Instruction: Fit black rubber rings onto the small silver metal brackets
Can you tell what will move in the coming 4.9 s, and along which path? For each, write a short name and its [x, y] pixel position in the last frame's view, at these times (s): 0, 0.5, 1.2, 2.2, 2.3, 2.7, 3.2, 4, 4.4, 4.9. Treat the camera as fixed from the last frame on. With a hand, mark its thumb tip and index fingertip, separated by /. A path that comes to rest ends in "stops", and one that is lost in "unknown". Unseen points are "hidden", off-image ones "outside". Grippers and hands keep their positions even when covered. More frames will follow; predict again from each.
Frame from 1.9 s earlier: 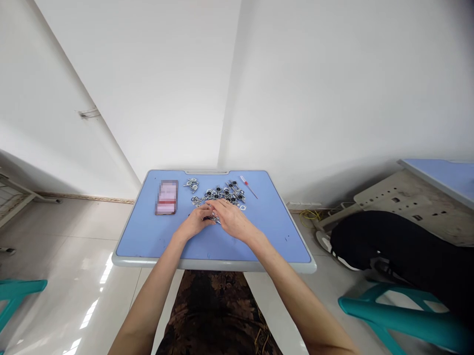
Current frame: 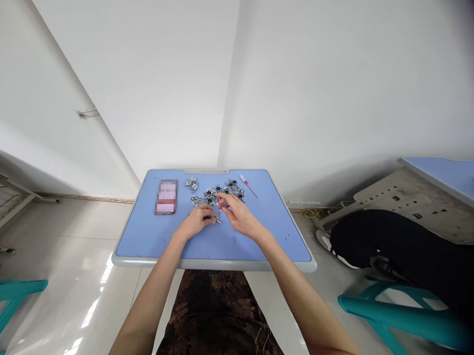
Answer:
right hand: [226, 208]/[214, 197] [223, 207]/[213, 202] [216, 204]/[213, 200] [219, 204]/[212, 197] [217, 203]/[213, 201] [221, 204]/[213, 198] [217, 204]/[218, 205] [216, 203]/[216, 206] [215, 204]/[214, 206] [221, 206]/[212, 201]

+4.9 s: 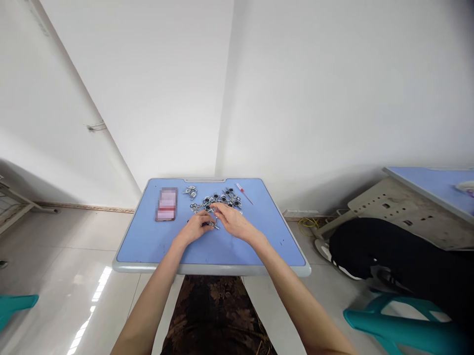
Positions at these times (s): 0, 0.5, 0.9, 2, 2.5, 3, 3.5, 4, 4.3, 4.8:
small red-handled screwdriver: [216, 215] [214, 209] stops
right hand: [218, 213]/[210, 207] [215, 207]/[209, 199] [213, 207]/[209, 200] [216, 208]/[212, 198] stops

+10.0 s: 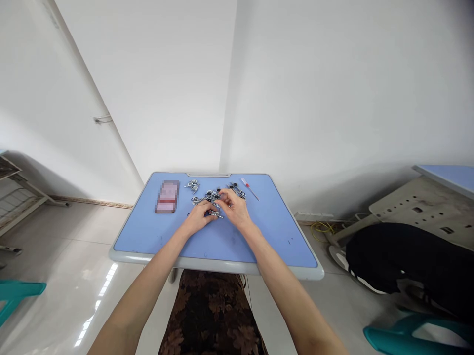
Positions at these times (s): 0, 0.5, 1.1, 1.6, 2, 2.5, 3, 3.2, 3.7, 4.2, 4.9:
right hand: [217, 200]/[216, 194] [220, 198]/[215, 189] [217, 199]/[216, 192] [220, 198]/[215, 191] [218, 198]/[216, 193] [227, 194]/[224, 186] [230, 191]/[229, 185] [230, 192]/[229, 185] [230, 192]/[228, 185] [227, 195]/[224, 188] [218, 205]/[211, 198]

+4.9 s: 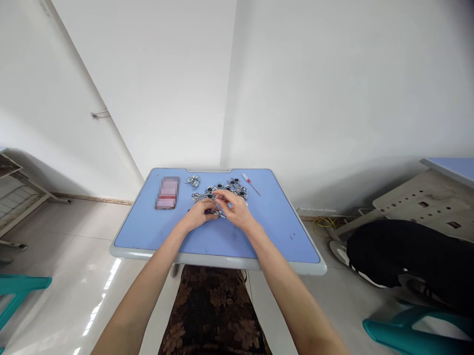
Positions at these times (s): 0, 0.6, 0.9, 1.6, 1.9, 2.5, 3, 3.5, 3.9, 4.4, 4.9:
small red-handled screwdriver: [220, 201] [218, 202] [217, 202] [219, 202] [219, 203] [217, 202] [217, 200] [220, 195] [227, 192] [225, 196] [222, 199]
right hand: [219, 200]/[211, 193] [219, 202]/[211, 196] [219, 201]/[211, 196] [220, 201]/[212, 194] [219, 203]/[210, 195] [218, 201]/[209, 193] [219, 200]/[209, 190] [224, 196]/[217, 186] [229, 192]/[225, 181] [228, 194]/[221, 186] [225, 197]/[217, 190]

